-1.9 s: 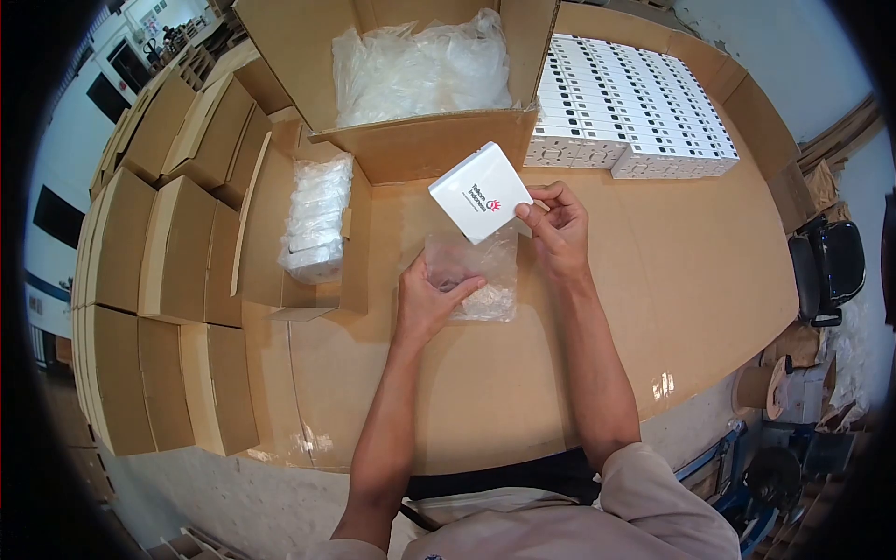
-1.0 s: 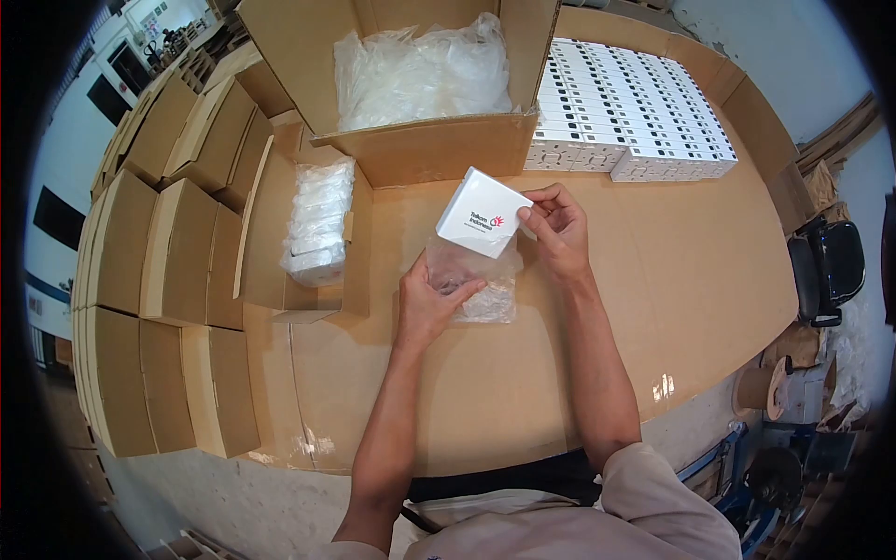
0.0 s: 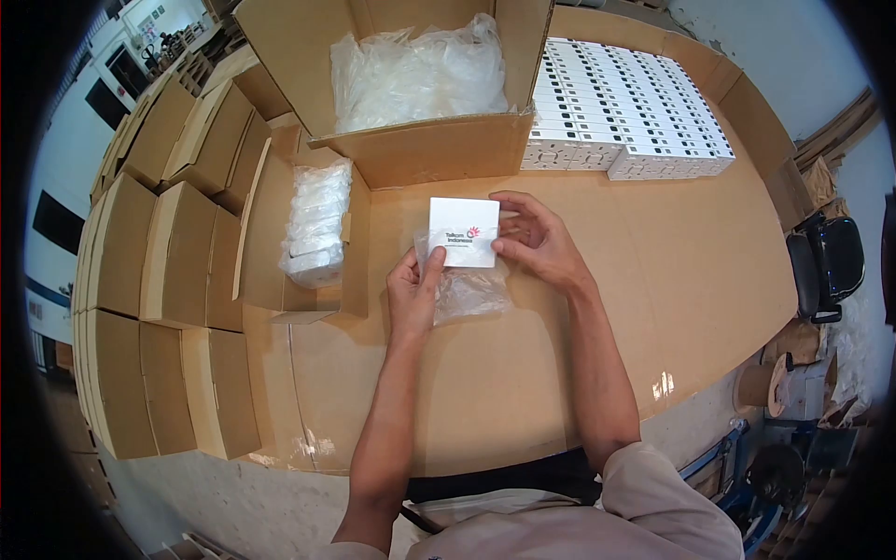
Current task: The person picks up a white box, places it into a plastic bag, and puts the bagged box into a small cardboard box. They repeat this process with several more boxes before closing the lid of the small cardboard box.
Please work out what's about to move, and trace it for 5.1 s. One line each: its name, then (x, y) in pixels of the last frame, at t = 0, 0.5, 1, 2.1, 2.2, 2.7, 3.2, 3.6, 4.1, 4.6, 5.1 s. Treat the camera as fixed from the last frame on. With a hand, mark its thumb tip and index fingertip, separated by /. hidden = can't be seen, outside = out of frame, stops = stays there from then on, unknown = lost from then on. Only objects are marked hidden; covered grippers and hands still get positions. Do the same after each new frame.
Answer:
white box with red logo: (463, 232) (464, 242) (467, 267) (476, 257) stops
clear plastic bag: (466, 280) (466, 277) (465, 267) (475, 255) (475, 255) (475, 254) (473, 253) (472, 254) stops
left hand: (438, 250)/(442, 245) (440, 248)/(445, 243) (443, 248)/(446, 245) (455, 255)/(448, 241) (455, 259)/(450, 247) (450, 255)/(447, 256) (435, 243)/(437, 243) (437, 242)/(437, 238) (435, 243)/(438, 240) (459, 268)/(467, 255) (463, 266)/(461, 242)
right hand: (493, 241)/(492, 200) (486, 244)/(486, 208) (490, 246)/(489, 237) (495, 261)/(490, 242) (500, 260)/(491, 245) (504, 247)/(500, 242) (507, 239)/(514, 243) (509, 241)/(515, 228) (491, 262)/(486, 241) stops

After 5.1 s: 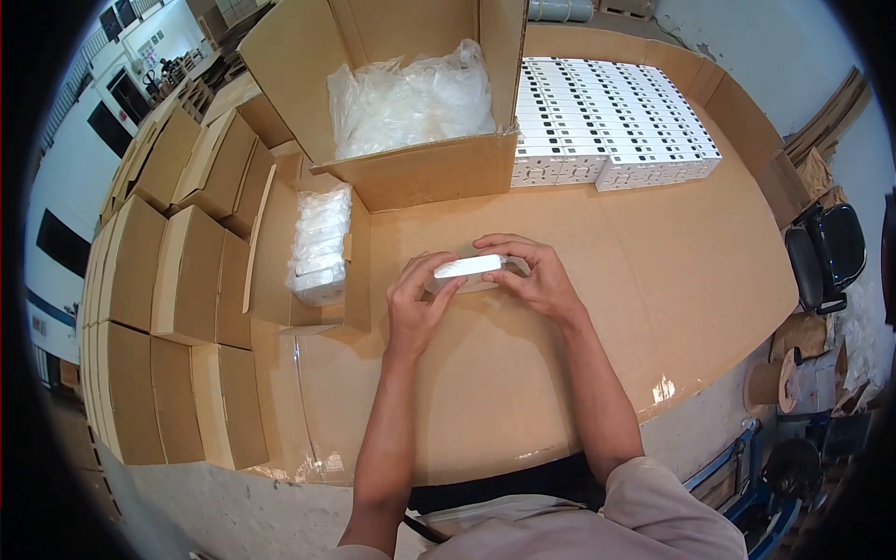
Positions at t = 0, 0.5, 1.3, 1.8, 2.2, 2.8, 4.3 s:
white box with red logo: (470, 272) (464, 272) (391, 250) (302, 276) (295, 288) (303, 287) (313, 292)
clear plastic bag: (469, 273) (463, 274) (378, 251) (295, 277) (289, 287) (298, 286) (311, 292)
left hand: (458, 279)/(454, 256) (461, 279)/(454, 257) (441, 396)/(418, 353) (433, 412)/(420, 380) (430, 411)/(418, 381) (433, 411)/(420, 381) (466, 258)/(451, 221)
right hand: (486, 278)/(481, 256) (490, 281)/(480, 259) (424, 262)/(418, 233) (343, 289)/(327, 271) (332, 291)/(311, 278) (330, 295)/(320, 284) (636, 200)/(639, 169)

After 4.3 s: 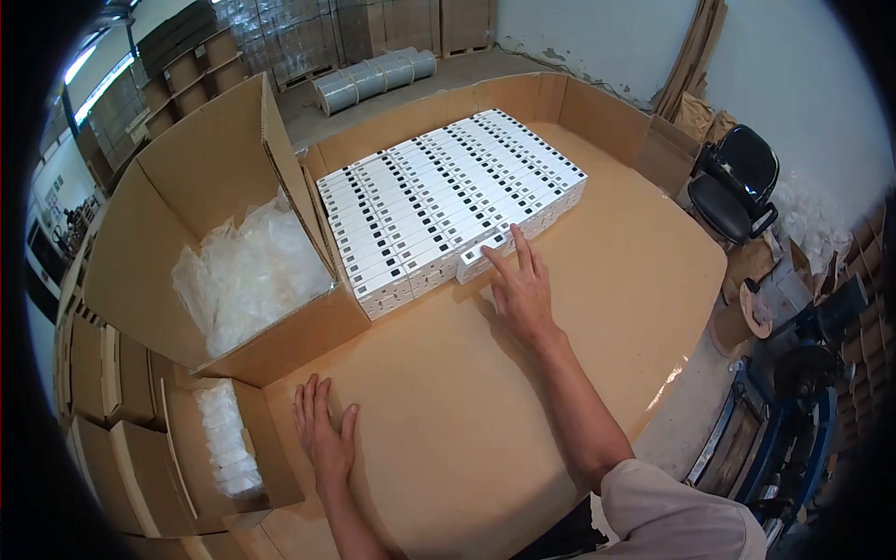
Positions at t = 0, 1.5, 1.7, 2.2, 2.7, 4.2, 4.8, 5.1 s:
white box with red logo: (484, 255) (349, 378) (345, 381) (336, 380) (338, 383) (334, 391) stops
clear plastic bag: hidden hidden hidden hidden hidden hidden (180, 234) (171, 303)
left hand: (354, 411)/(326, 382) (314, 396)/(321, 384) (306, 395)/(317, 381) (327, 405)/(312, 384) (326, 407)/(312, 390) (193, 259)/(188, 241) (167, 223)/(156, 216) (163, 295)/(160, 284)
right hand: (499, 283)/(488, 251) (360, 377)/(358, 359) (357, 386)/(355, 369) (364, 386)/(360, 357) (365, 387)/(359, 355) (375, 374)/(374, 335) (381, 368)/(381, 331) (400, 360)/(404, 333)

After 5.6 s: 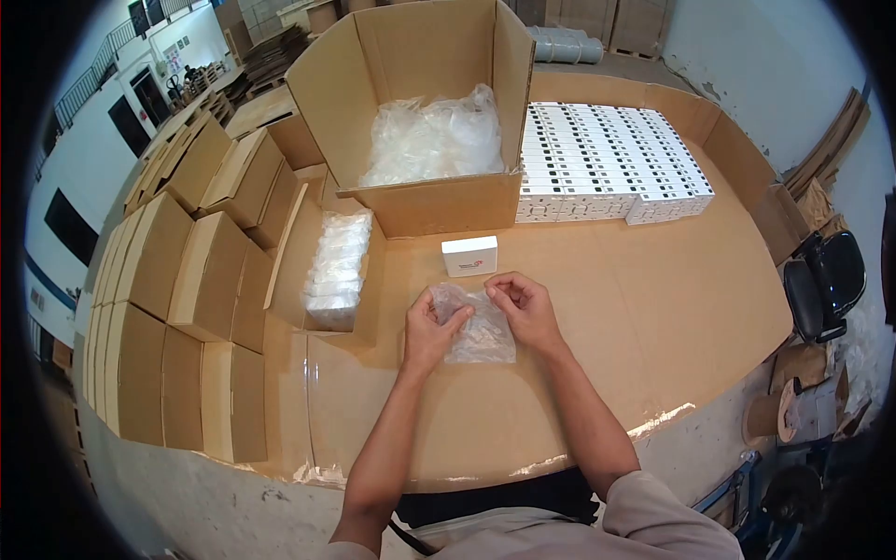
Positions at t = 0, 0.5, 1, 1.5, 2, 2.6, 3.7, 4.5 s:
left hand: (470, 306)/(459, 295) (438, 288)/(441, 302) (431, 291)/(434, 298) (451, 310)/(453, 300) (442, 290)/(446, 291) (438, 289)/(440, 294) (485, 321)/(466, 302) (481, 322)/(470, 304)
right hand: (487, 291)/(487, 282) (495, 275)/(502, 273) (492, 279)/(497, 298) (509, 271)/(502, 282) (491, 280)/(490, 291) (493, 280)/(488, 297) (488, 307)/(492, 299) (470, 316)/(470, 306)

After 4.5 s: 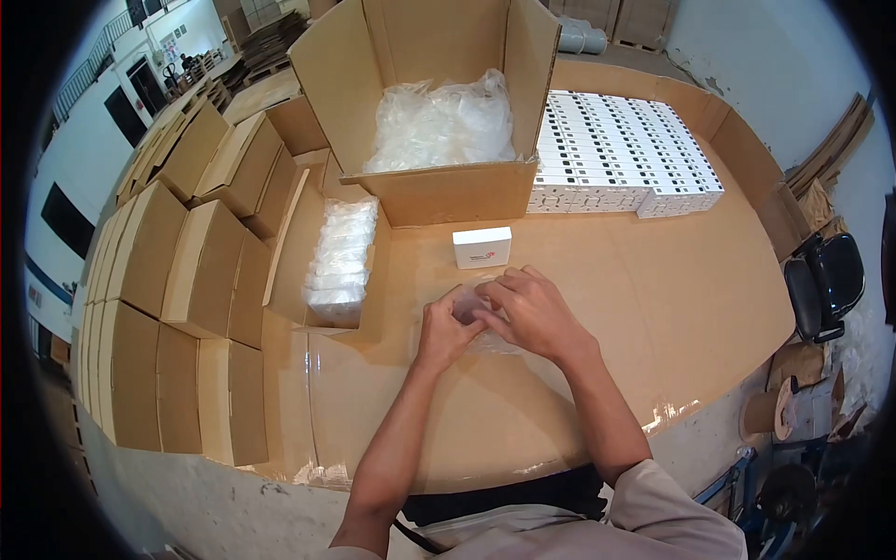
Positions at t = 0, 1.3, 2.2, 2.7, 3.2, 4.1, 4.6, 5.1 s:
right hand: (485, 313)/(485, 301) (486, 299)/(483, 274) (488, 296)/(484, 285) (506, 250)/(505, 224) (508, 247)/(509, 227) (527, 243)/(532, 239) (525, 249)/(530, 240) (522, 254)/(526, 244)

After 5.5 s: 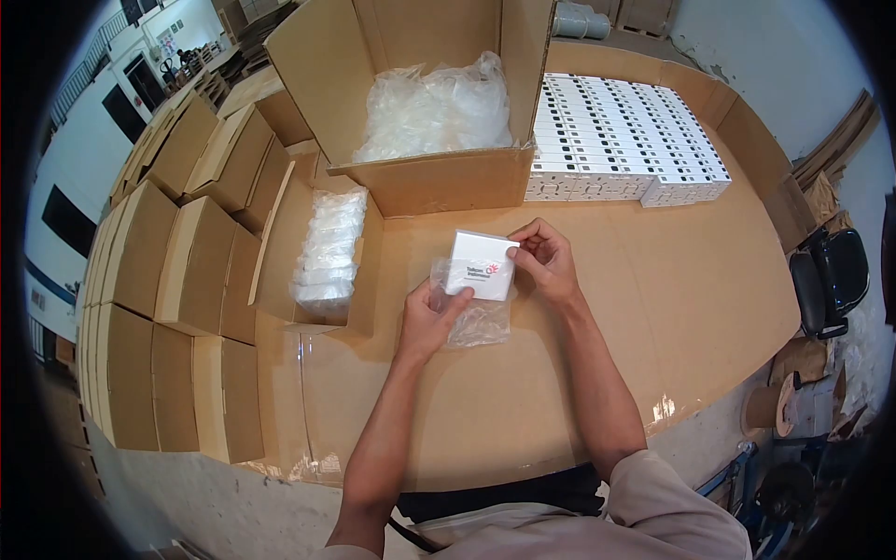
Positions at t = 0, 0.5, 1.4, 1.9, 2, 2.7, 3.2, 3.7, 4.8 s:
white box with red logo: (482, 266) (464, 261) (470, 296) (468, 289) (470, 290) (474, 283) (474, 285) (474, 286) (478, 278)
clear plastic bag: (470, 305) (460, 299) (464, 291) (460, 283) (463, 285) (468, 279) stops
left hand: (471, 293)/(465, 278) (450, 276)/(449, 273) (454, 279)/(452, 272) (446, 278)/(446, 269) (450, 277)/(449, 266) (441, 274)/(445, 273) (438, 272)/(426, 267) (438, 272)/(427, 265) (450, 281)/(426, 269)
right hand: (508, 251)/(512, 242) (484, 278)/(487, 232) (493, 277)/(498, 276) (488, 279)/(488, 248) (485, 281)/(483, 258) (497, 271)/(508, 277) (497, 264)/(512, 271) (497, 294)/(483, 275) (494, 282)/(489, 265)

